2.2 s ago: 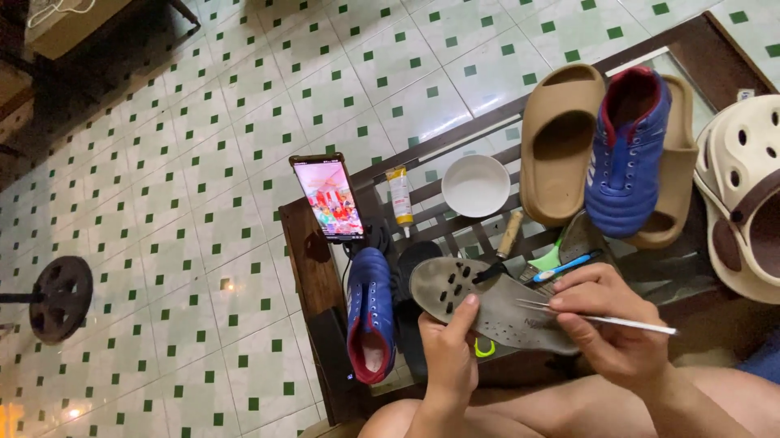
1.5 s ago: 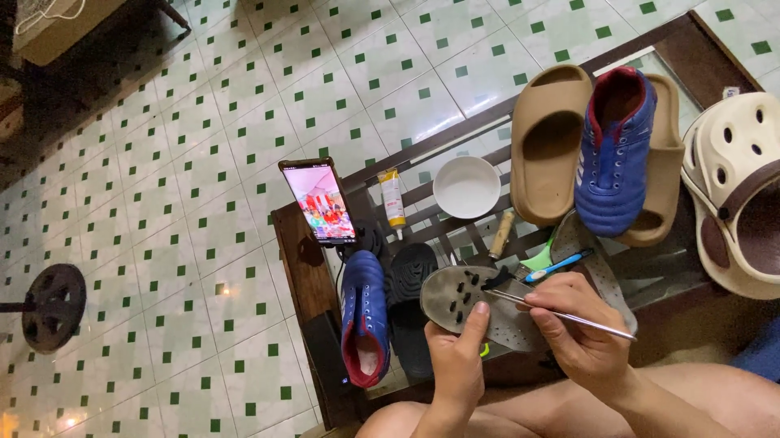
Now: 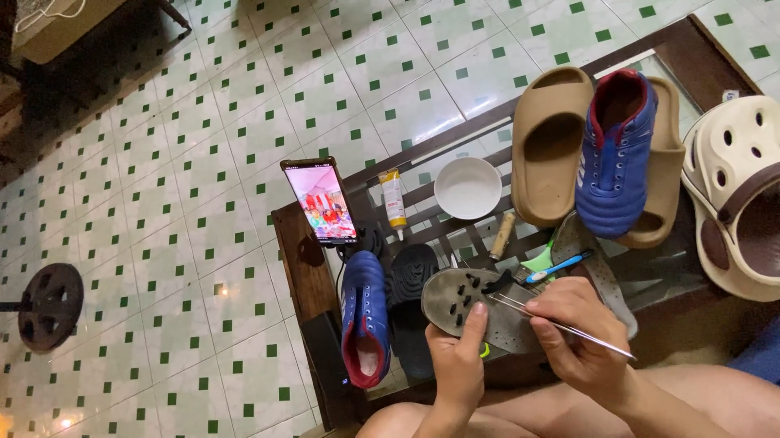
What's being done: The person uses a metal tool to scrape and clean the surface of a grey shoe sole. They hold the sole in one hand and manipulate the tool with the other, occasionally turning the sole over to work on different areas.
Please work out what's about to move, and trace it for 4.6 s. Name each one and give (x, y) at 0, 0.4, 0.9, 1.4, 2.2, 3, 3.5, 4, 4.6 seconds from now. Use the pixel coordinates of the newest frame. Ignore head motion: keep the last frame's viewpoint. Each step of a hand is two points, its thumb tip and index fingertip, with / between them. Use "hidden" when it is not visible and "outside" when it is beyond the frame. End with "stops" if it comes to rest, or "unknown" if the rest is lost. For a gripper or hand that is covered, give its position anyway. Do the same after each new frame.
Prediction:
left hand: (479, 311)/(480, 303) (478, 312)/(478, 301) (481, 312)/(480, 300) (486, 312)/(494, 321) (482, 312)/(484, 304) (482, 312)/(483, 305) (480, 313)/(481, 303) (482, 313)/(484, 305) (484, 312)/(487, 308)

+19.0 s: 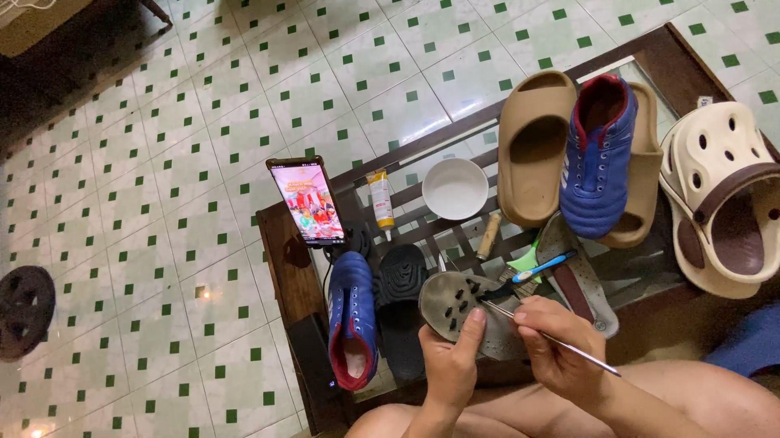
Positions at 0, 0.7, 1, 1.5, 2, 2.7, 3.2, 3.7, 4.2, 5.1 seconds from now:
grey perforated shoe insole: (497, 324) (503, 311) (509, 310) (520, 304) (511, 300) (496, 321) stops
long metal tweezers: (551, 338) (574, 315) (582, 314) (597, 307) (583, 307) (555, 320) (554, 323) (553, 329) (552, 325) (556, 322)
left hand: (477, 315)/(479, 315) (369, 287)/(383, 260) (356, 235)/(315, 232) (429, 272)/(436, 246) (485, 317)/(470, 283) (474, 311)/(473, 302) (477, 314)/(481, 314) (477, 316)/(482, 318) (475, 314)/(477, 308) (473, 313)/(476, 307)
right hand: (519, 329)/(519, 320) (541, 311)/(538, 302) (550, 309)/(548, 300) (565, 303)/(564, 290) (550, 302)/(549, 292) (527, 319)/(524, 306) (524, 321)/(522, 309) (520, 326)/(520, 313) (523, 322)/(521, 310) (528, 320)/(524, 311)

